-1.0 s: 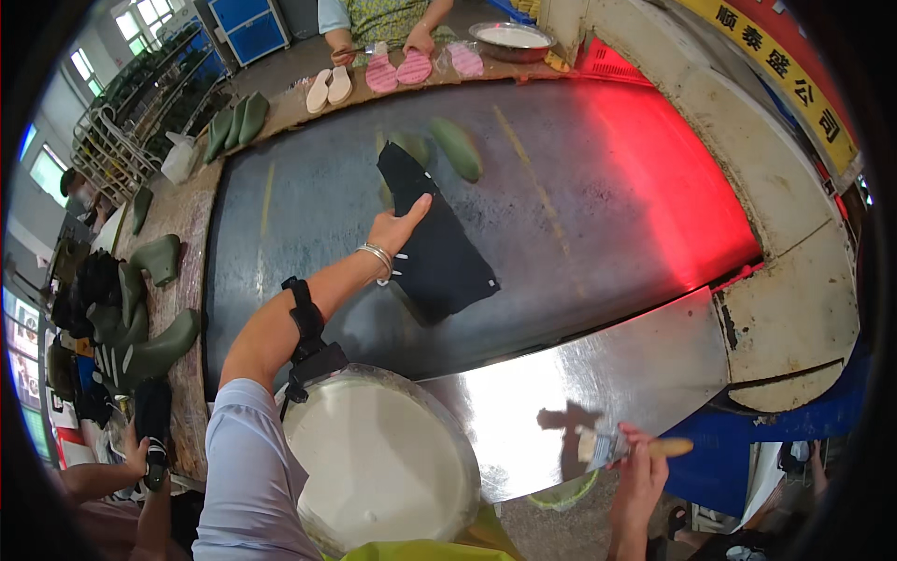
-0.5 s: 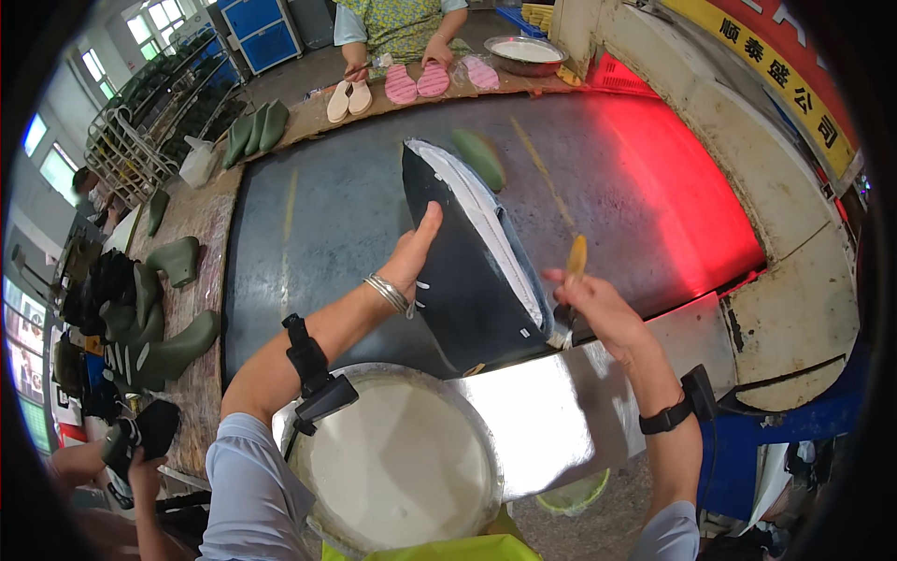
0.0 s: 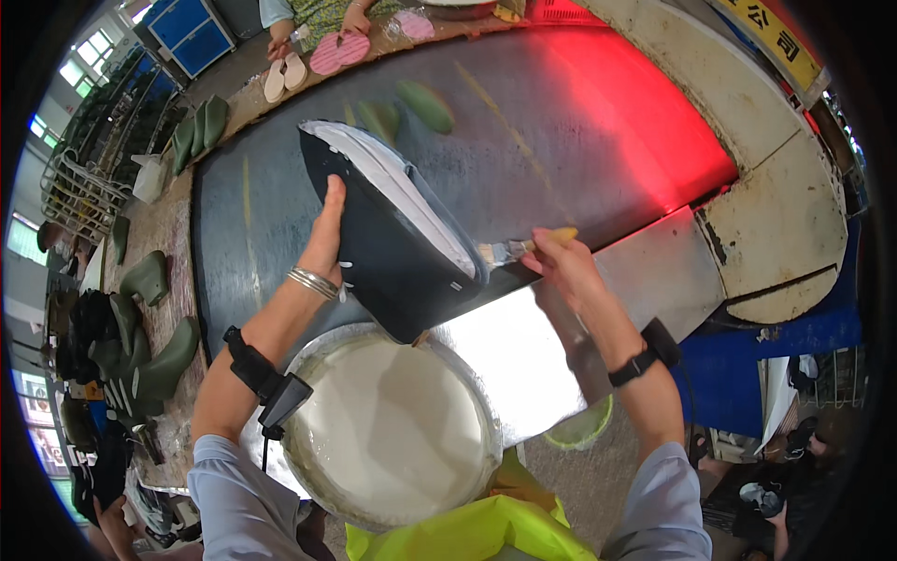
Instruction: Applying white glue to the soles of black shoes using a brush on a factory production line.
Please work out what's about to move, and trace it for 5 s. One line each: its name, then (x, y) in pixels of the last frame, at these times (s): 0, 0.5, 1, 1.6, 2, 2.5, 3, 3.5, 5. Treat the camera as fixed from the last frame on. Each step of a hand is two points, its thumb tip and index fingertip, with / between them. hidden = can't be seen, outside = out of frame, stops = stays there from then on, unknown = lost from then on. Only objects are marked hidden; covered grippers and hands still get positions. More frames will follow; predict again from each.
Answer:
black shoe with white sole: (392, 227) (402, 276) (417, 144) (405, 114) (406, 125) (363, 183) stops
glue brush with wooden handle: (521, 247) (513, 266) (499, 295) (499, 295) (499, 295) (499, 295) (495, 312) (487, 344) (367, 548)
black shoe with white sole: hidden hidden hidden (123, 478) (123, 478) (123, 478) (123, 478) (123, 478) (225, 487)
left hand: (331, 175)/(373, 189) (391, 197)/(414, 212) (233, 222)/(263, 213) (184, 473)/(210, 459) (194, 482)/(219, 469) (189, 493)/(215, 476) (219, 452)/(231, 444) (301, 491)/(292, 470) (265, 442)/(205, 410)
right hand: (539, 242)/(528, 243) (522, 327)/(530, 242) (467, 158)/(506, 122) (422, 130)/(456, 77) (409, 132)/(451, 84) (523, 245)/(501, 223) (533, 239)/(525, 231) (554, 270)/(537, 258) (443, 494)/(428, 472)

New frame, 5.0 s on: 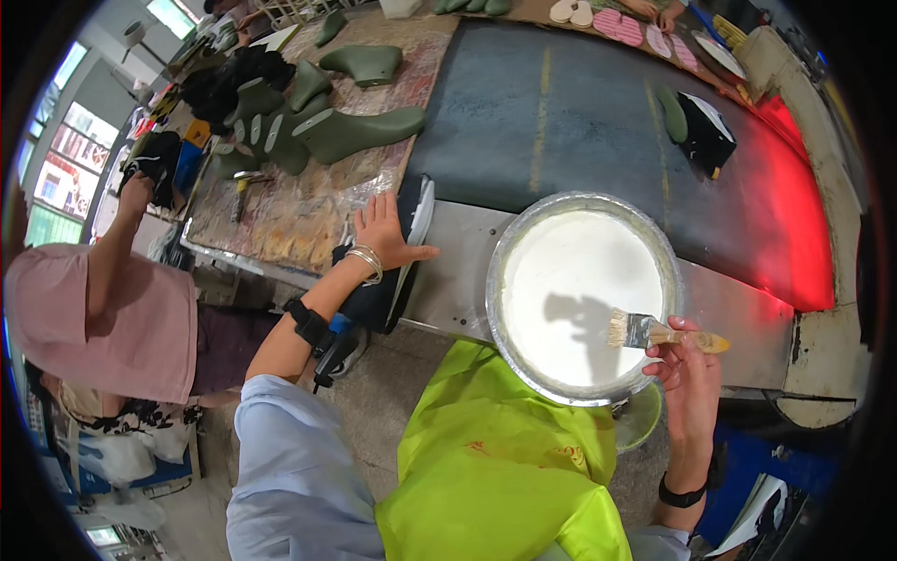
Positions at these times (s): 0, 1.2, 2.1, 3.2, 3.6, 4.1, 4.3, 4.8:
glue brush with wooden handle: (664, 335) (666, 330) (621, 296) (631, 281) (620, 362) (566, 418) (567, 440) (583, 445)
black shoe with white sole: (390, 255) (390, 251) (362, 299) (542, 377) (522, 363) (522, 376) (524, 383) (510, 376)
left hand: (432, 252)/(384, 188) (387, 268)/(363, 212) (324, 285)/(354, 271) (502, 332)/(536, 332) (474, 329)/(518, 324) (476, 337)/(526, 328) (476, 343)/(529, 328) (446, 332)/(503, 330)
right hand: (689, 333)/(671, 319) (681, 334)/(667, 322) (617, 297)/(615, 292) (634, 258)/(608, 259) (633, 335)/(616, 333) (570, 405)/(558, 385) (578, 419)/(566, 404) (588, 432)/(580, 423)

